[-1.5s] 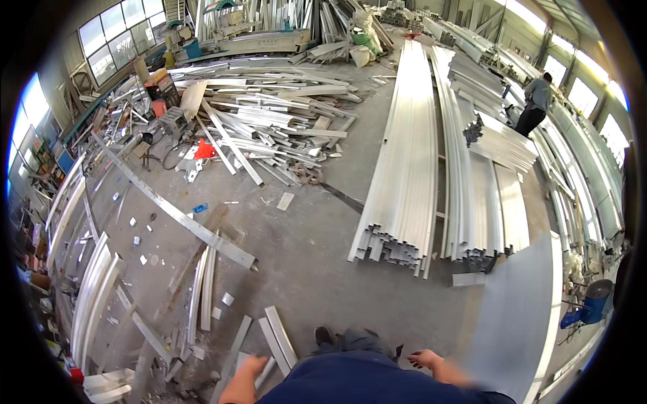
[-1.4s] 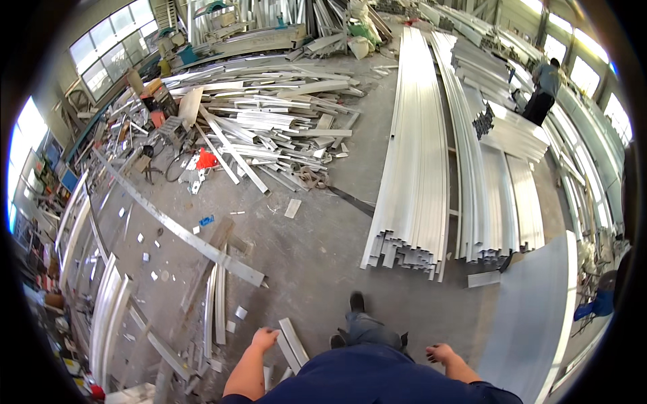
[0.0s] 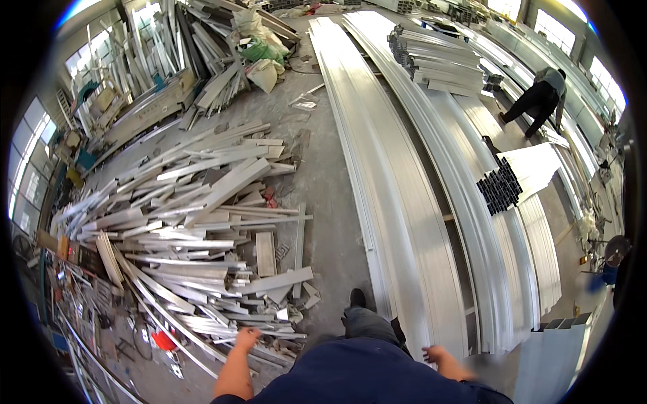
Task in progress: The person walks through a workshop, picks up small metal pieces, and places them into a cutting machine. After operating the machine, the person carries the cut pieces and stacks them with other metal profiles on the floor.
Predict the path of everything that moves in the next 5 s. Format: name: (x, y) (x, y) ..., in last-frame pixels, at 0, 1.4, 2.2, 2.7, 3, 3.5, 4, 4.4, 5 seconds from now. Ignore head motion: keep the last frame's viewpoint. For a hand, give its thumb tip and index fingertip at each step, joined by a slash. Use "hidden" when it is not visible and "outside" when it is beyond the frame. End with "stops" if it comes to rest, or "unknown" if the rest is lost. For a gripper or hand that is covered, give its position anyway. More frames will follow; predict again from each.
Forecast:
left hand: (254, 330)/(252, 331) (254, 150)/(251, 158) (232, 89)/(231, 92) (227, 95)/(226, 98) (216, 89)/(217, 91) (204, 84)/(205, 87) (210, 68)/(208, 72) (208, 63)/(207, 67) (212, 47)/(211, 49)
right hand: (414, 350)/(415, 353) (347, 102)/(349, 106) (319, 80)/(323, 85) (277, 49)/(280, 51) (266, 52)/(270, 53) (250, 45)/(251, 47) (244, 37)/(246, 37) (244, 43)/(245, 44) (249, 24)/(249, 25)

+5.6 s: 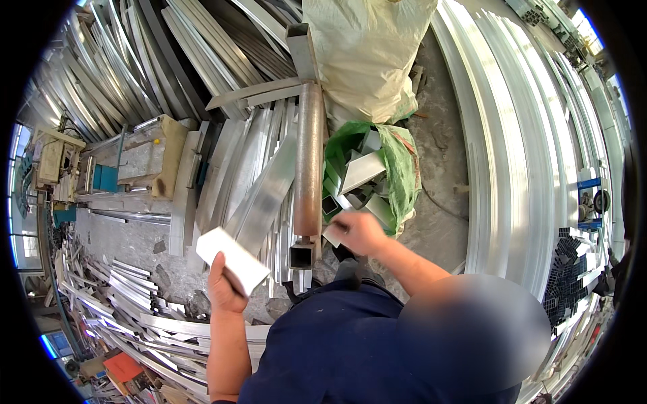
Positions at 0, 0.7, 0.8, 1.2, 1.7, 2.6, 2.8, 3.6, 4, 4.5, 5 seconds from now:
short rectangular aluminum tube: (233, 261) (233, 322) (236, 319) (243, 302) (238, 300) hidden hidden hidden hidden hidden hidden
medium rectangular aluminum tube: hidden (368, 166) (365, 162) (354, 159) (359, 184) (404, 155) (362, 171) (223, 347) (259, 377) (244, 361) (244, 341)
longer narrow aluminum tube: hidden hidden hidden hidden hidden hidden hidden (344, 202) (350, 208) (353, 212) (358, 187)
left hand: (220, 253)/(231, 244) (223, 324)/(235, 308) (223, 322)/(236, 304) (225, 304)/(243, 290) (218, 301)/(238, 287) (372, 176)/(368, 186) (368, 164)/(375, 169) (219, 347)/(227, 343) (250, 374)/(258, 371) (238, 360)/(247, 357) (242, 342)/(247, 341)
right hand: (335, 233)/(335, 222) (365, 185)/(371, 187) (362, 183)/(368, 186) (366, 185)/(375, 186) (379, 182)/(384, 184) (436, 191)/(428, 196) (392, 215)/(385, 221) (360, 188)/(361, 178) (358, 228)/(357, 230) (357, 215)/(356, 220) (385, 191)/(388, 197)

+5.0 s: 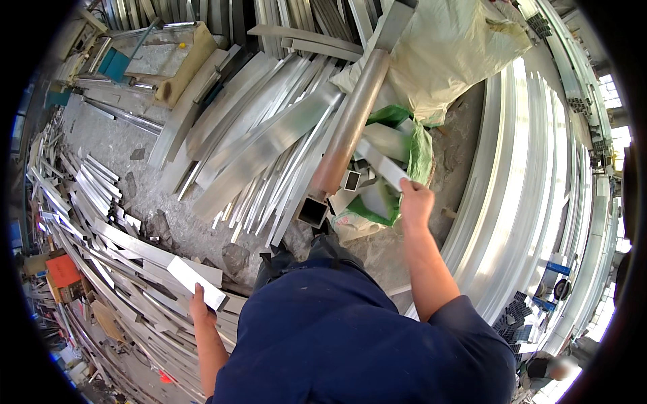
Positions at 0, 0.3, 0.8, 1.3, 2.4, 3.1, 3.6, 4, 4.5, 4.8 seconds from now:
medium rectangular aluminum tube: (197, 283) (200, 265) (193, 265) (170, 295) (81, 219) (53, 167) (45, 186) (44, 159) (38, 140) (38, 128)
longer narrow aluminum tube: (382, 165) (409, 120) (143, 192) (119, 232) (66, 201) (54, 160) (45, 183) (44, 156) (39, 137) (39, 124)
left hand: (195, 284)/(200, 284) (196, 268)/(204, 266) (186, 268)/(201, 262) (167, 295)/(178, 293) (79, 220)/(84, 218) (51, 168)/(56, 163) (44, 184)/(47, 183) (42, 158)/(46, 157) (37, 139)/(40, 139) (37, 127)/(39, 126)
right hand: (406, 180)/(404, 187) (452, 163)/(450, 172) (195, 230)/(201, 231) (142, 244)/(151, 249) (72, 202)/(75, 202) (52, 163)/(52, 160) (54, 119)/(56, 116) (53, 99)/(54, 95) (61, 66)/(61, 60) (65, 63)/(65, 58)

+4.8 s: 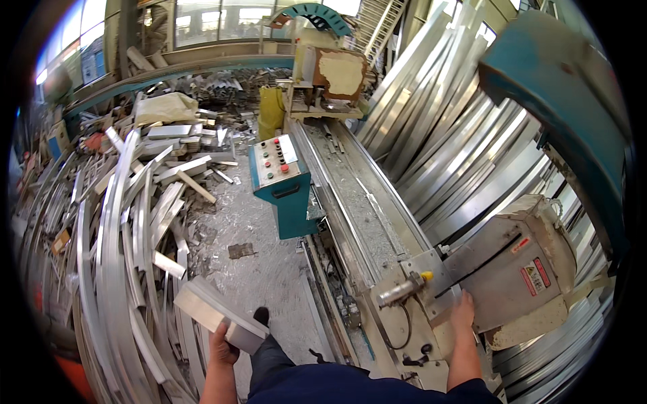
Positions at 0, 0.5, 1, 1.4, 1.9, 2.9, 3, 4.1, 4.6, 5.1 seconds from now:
medium rectangular aluminum tube: (218, 318) (277, 204) (307, 187) (320, 180) (361, 176) (448, 264) (447, 265) (454, 278) stops
longer narrow aluminum tube: (229, 306) (292, 208) (320, 193) (331, 189) (370, 184) (454, 278) (454, 277) (459, 289) (459, 294) hidden
small flat aluminum offcut: (456, 291) (479, 324) (339, 282) (354, 241) (365, 206) stops
left hand: (222, 325)/(225, 310) (278, 216)/(289, 214) (306, 192)/(315, 198) (320, 189)/(327, 195) (360, 186)/(363, 187) (350, 213)/(354, 214) (354, 219)/(359, 219) (430, 279)/(432, 271) (394, 238)/(399, 233) (261, 153)/(260, 151)
right hand: (455, 303)/(464, 291) (470, 326)/(477, 325) (342, 262)/(342, 269) (366, 215)/(364, 224) (343, 201)/(365, 206) (448, 306)/(472, 301) (449, 307)/(474, 308) (450, 322)/(465, 330) (454, 322)/(467, 334) outside

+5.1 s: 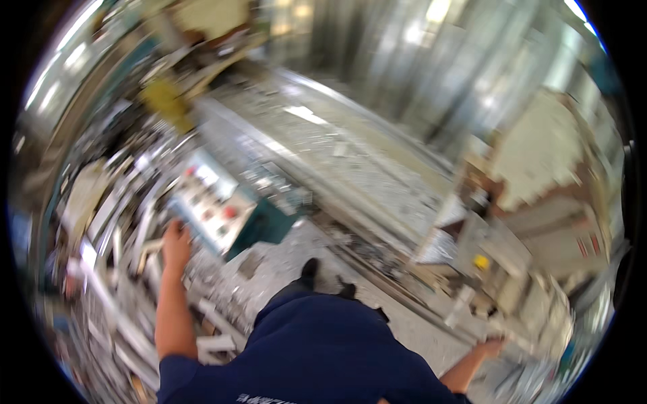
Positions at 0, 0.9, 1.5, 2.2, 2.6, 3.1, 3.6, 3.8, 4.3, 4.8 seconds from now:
left hand: (186, 227)/(182, 223) (181, 198)/(182, 199) (198, 207)/(193, 214) (203, 207)/(199, 205) (208, 197)/(213, 194) (223, 237)/(218, 240) stops
right hand: (507, 337)/(503, 333) (389, 371)/(382, 375) (384, 365)/(379, 368) (378, 366)/(373, 369) (381, 368)/(376, 369) (372, 377)/(368, 378) (368, 367)/(365, 368) (368, 368)/(365, 369) (368, 369)/(364, 370) (361, 370)/(357, 372)

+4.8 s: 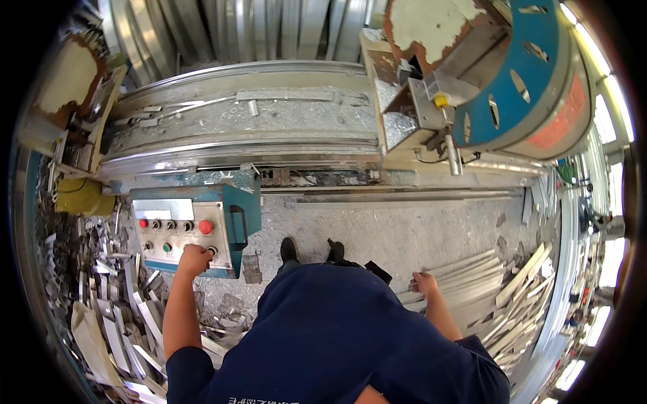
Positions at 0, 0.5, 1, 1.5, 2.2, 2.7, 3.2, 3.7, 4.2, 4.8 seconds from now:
left hand: (210, 253)/(208, 262) (208, 252)/(205, 262) (206, 251)/(204, 260) (206, 253)/(205, 261) (210, 251)/(208, 261) (210, 253)/(209, 260) (210, 253)/(209, 261) (213, 253)/(208, 262) (152, 248)/(149, 251) (160, 245)/(166, 257)

